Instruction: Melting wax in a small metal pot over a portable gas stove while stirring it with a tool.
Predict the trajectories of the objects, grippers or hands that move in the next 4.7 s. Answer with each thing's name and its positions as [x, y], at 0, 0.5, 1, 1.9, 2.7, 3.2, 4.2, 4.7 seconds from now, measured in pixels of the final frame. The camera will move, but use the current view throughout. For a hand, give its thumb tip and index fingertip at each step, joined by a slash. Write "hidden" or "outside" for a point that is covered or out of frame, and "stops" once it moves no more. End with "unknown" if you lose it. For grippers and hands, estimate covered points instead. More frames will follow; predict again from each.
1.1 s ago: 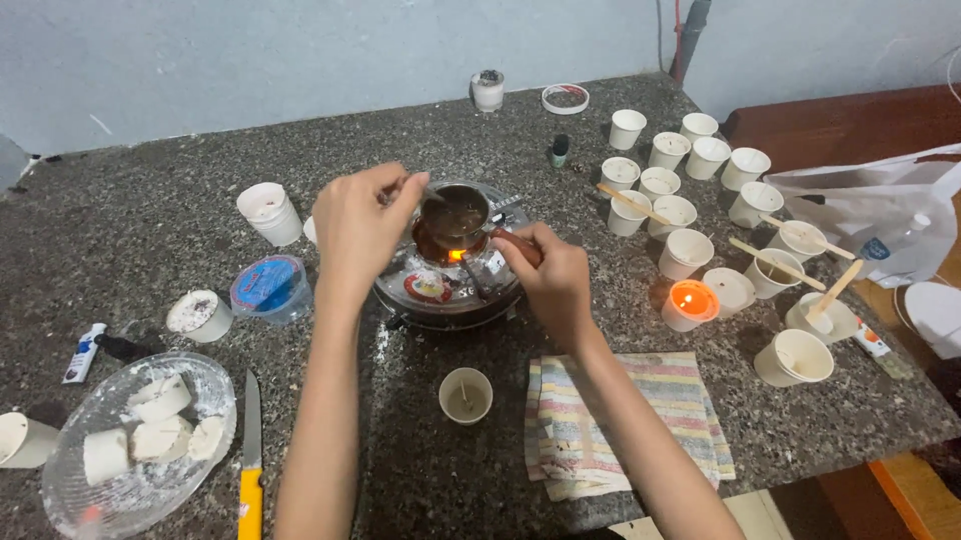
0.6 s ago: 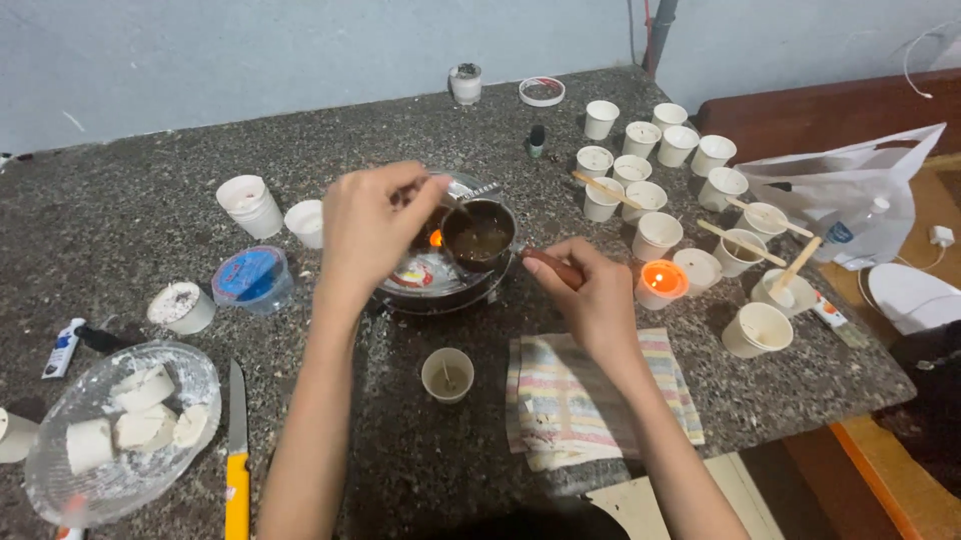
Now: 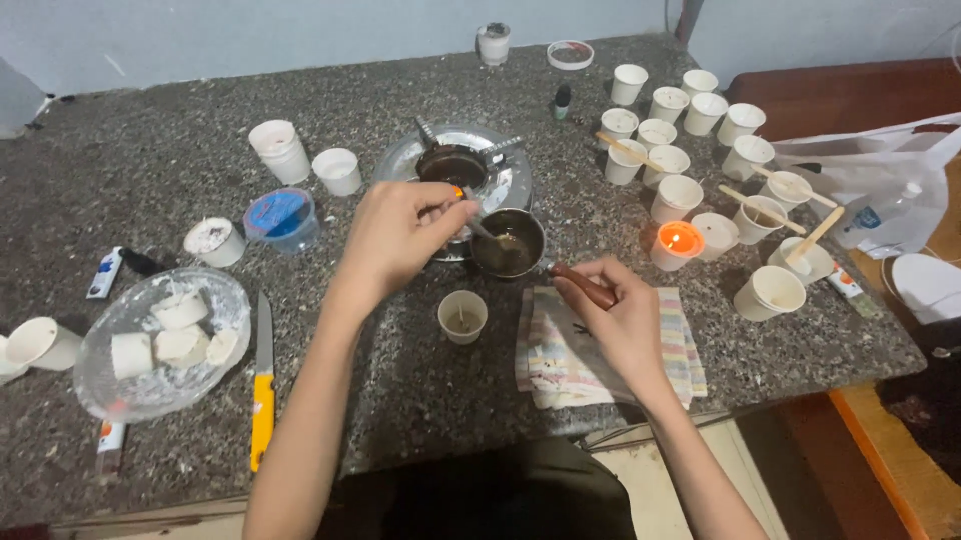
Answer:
small metal pot with wooden handle: [510, 246] [507, 268] stops
metal spoon: [479, 228] [459, 251] [459, 252] [463, 244] [481, 252] [482, 261] [455, 272] [458, 272]
left hand: [464, 208]/[451, 238] [444, 231]/[436, 255] [445, 233]/[430, 262] [453, 229]/[435, 261] [469, 239]/[452, 265] [466, 255]/[455, 275] [429, 256]/[429, 281] [411, 256]/[426, 283]
right hand: [554, 282]/[565, 276] [549, 298]/[560, 293] [545, 302]/[556, 296] [545, 302]/[557, 296] [549, 305]/[560, 302] stops

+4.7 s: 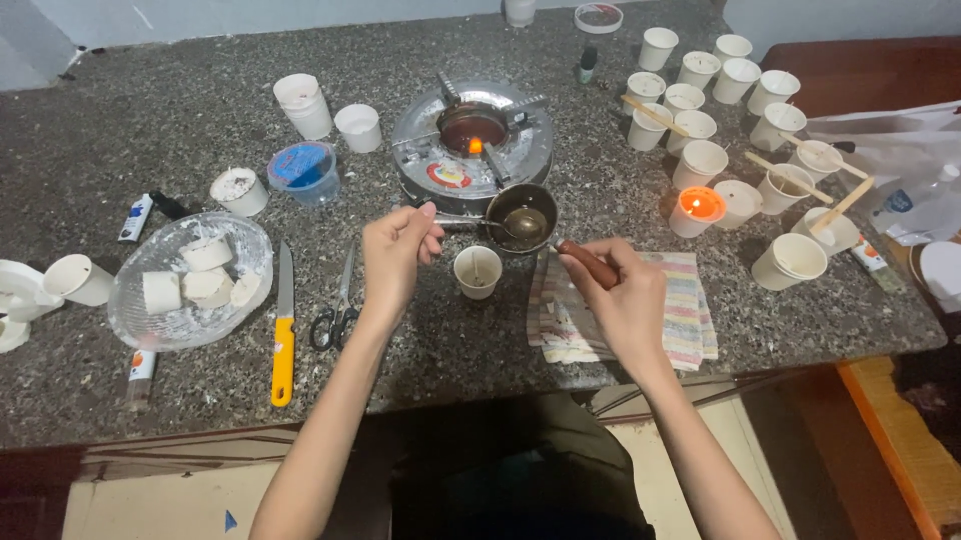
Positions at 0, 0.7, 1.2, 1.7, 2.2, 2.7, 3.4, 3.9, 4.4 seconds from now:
metal spoon: [475, 222] [471, 215] [468, 214] [466, 214] [466, 213] [465, 215] [468, 216] [470, 219] [506, 240]
left hand: [429, 204]/[442, 232] [447, 207]/[447, 230] [440, 205]/[442, 227] [439, 206]/[439, 228] [435, 202]/[438, 225] [435, 209]/[436, 231] [439, 211]/[442, 235] [442, 217]/[443, 239] [481, 240]/[477, 266]

